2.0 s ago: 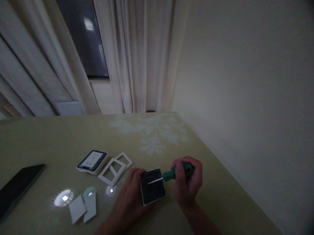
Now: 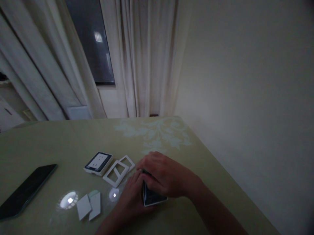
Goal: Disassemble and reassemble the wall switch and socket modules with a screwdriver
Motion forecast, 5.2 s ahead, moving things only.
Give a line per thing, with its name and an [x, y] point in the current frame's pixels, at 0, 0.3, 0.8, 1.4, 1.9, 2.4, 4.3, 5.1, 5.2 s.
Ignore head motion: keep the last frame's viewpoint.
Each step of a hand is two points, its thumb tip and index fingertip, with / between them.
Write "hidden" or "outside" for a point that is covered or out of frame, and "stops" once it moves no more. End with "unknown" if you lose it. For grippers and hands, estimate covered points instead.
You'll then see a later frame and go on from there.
green-handled screwdriver: [145, 174] [145, 172] [147, 164] [148, 167] [146, 170] [146, 171] [149, 174] [148, 172] [146, 171]
left hand: [152, 201]/[152, 181] [151, 202]/[153, 177] [152, 203]/[153, 177] [152, 202]/[152, 177] [153, 204]/[154, 181] [154, 203]/[154, 179] [149, 206]/[152, 183] [151, 183]/[147, 182] [147, 181]/[146, 184]
right hand: [141, 175]/[137, 172] [137, 170]/[140, 169] [138, 167]/[142, 161] [136, 169]/[144, 167] [135, 176]/[143, 172] [138, 176]/[141, 171] [140, 176]/[145, 174] [137, 173]/[132, 157] [134, 174]/[131, 156]

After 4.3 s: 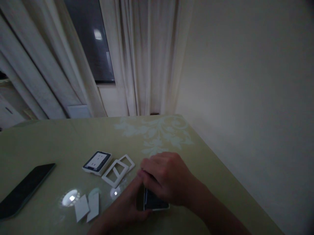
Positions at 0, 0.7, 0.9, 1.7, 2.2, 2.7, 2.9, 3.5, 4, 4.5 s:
green-handled screwdriver: [148, 175] [147, 173] [145, 172] [147, 171] [148, 172] [150, 174] [149, 173] [151, 168] [163, 160] [164, 160]
black switch module: [156, 199] [158, 201] [158, 201] [158, 201] [158, 201] [158, 201] [158, 201] [158, 201] [158, 201] [160, 194]
left hand: [149, 207]/[152, 184] [151, 184]/[147, 183] [146, 182]/[145, 185] [147, 185]/[147, 181] [147, 185]/[146, 185] [147, 184]/[147, 184] [152, 185]/[149, 177] [150, 183]/[150, 182] [148, 192]/[152, 194] [146, 187]/[147, 195]
right hand: [139, 178]/[143, 176] [135, 174]/[131, 157] [133, 176]/[130, 157] [137, 174]/[133, 158] [136, 175]/[133, 156] [135, 174]/[133, 155] [137, 172]/[133, 155] [138, 167]/[136, 152] [150, 155]/[149, 140] [154, 157]/[150, 145]

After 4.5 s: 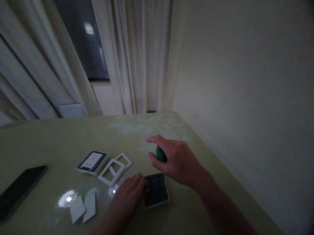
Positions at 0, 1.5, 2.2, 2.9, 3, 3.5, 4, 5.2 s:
green-handled screwdriver: [161, 156] [157, 160] [159, 160] [156, 165] [155, 167] [159, 171] [156, 166] [157, 165]
black switch module: [156, 190] [147, 187] stops
white switch back box: [157, 195] [150, 191] stops
left hand: [144, 184]/[145, 191] [150, 199]/[150, 174] [151, 200]/[150, 174] stops
right hand: [150, 154]/[147, 142] [148, 156]/[145, 146] [150, 154]/[147, 146] [144, 168]/[154, 166] [145, 170]/[150, 168] [154, 159]/[155, 167] [150, 158]/[152, 160] [146, 166]/[151, 164]

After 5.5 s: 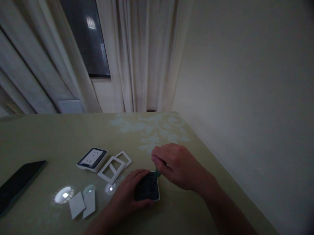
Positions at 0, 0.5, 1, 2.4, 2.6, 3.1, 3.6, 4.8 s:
green-handled screwdriver: [158, 169] [158, 165] [157, 164] [152, 160] [152, 159] [155, 160] [156, 161] [171, 156]
black switch module: [147, 187] [146, 188] [145, 188] [149, 193] [149, 193] [149, 193] [149, 193] [140, 181]
left hand: [149, 200]/[150, 172] [147, 200]/[149, 173] [148, 202]/[147, 171] [154, 176]/[151, 177] [153, 176]/[154, 178] [156, 176]/[156, 177] [158, 182]/[156, 172] [142, 191]/[144, 166]
right hand: [153, 158]/[155, 162] [151, 165]/[153, 162] [154, 171]/[141, 156] [144, 168]/[140, 150] [144, 166]/[140, 149] [145, 166]/[142, 149] [147, 164]/[143, 150] [177, 148]/[176, 152]

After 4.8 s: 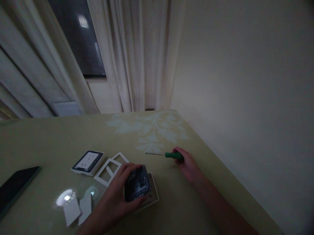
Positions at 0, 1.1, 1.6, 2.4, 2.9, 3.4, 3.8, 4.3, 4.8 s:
green-handled screwdriver: [169, 155] [159, 171] [158, 172] [160, 170] [161, 170] stops
black switch module: [137, 183] [140, 180] [141, 183] [143, 183] [144, 183] [144, 184] [146, 185] [145, 185] [144, 187]
left hand: [140, 193]/[141, 167] [136, 173]/[144, 178] [132, 164]/[142, 172] [139, 168]/[150, 167] [138, 169]/[152, 165] [137, 168]/[153, 167] [136, 171]/[151, 169] [135, 174]/[146, 173] [134, 172]/[147, 169]
right hand: [175, 146]/[174, 151] [145, 185]/[147, 168] [146, 173]/[149, 170] [149, 168]/[151, 169] [149, 170]/[154, 173] stops

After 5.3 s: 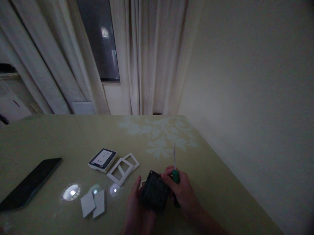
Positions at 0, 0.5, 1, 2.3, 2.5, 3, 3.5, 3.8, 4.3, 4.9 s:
green-handled screwdriver: [176, 175] [176, 174] [181, 173] [183, 171] [182, 172] [175, 179] [174, 180] [171, 177] stops
black switch module: [155, 191] [156, 191] [162, 188] [162, 184] [162, 183] [160, 186] [159, 182] stops
white switch back box: [143, 183] [143, 183] [143, 183] [143, 183] [143, 183] [151, 194] [151, 190] stops
white square cover frame: [120, 171] [120, 171] [120, 171] [120, 171] [120, 171] [120, 171] [120, 170] [121, 177] [118, 182] [118, 182]
left hand: [146, 176]/[156, 178] [157, 180]/[163, 180] [148, 174]/[146, 169] [145, 189]/[155, 179] [142, 175]/[143, 166] [155, 211]/[154, 180] [128, 173]/[126, 174] [127, 181]/[121, 189] [136, 157]/[133, 155] [130, 167]/[129, 158]
right hand: [161, 173]/[166, 179] [164, 172]/[167, 176] [169, 169]/[170, 175] [167, 172]/[171, 171] [167, 172]/[171, 173] [169, 177]/[168, 179] [169, 178]/[166, 178] [167, 175]/[164, 175] [166, 174]/[165, 172] [160, 203]/[160, 172]

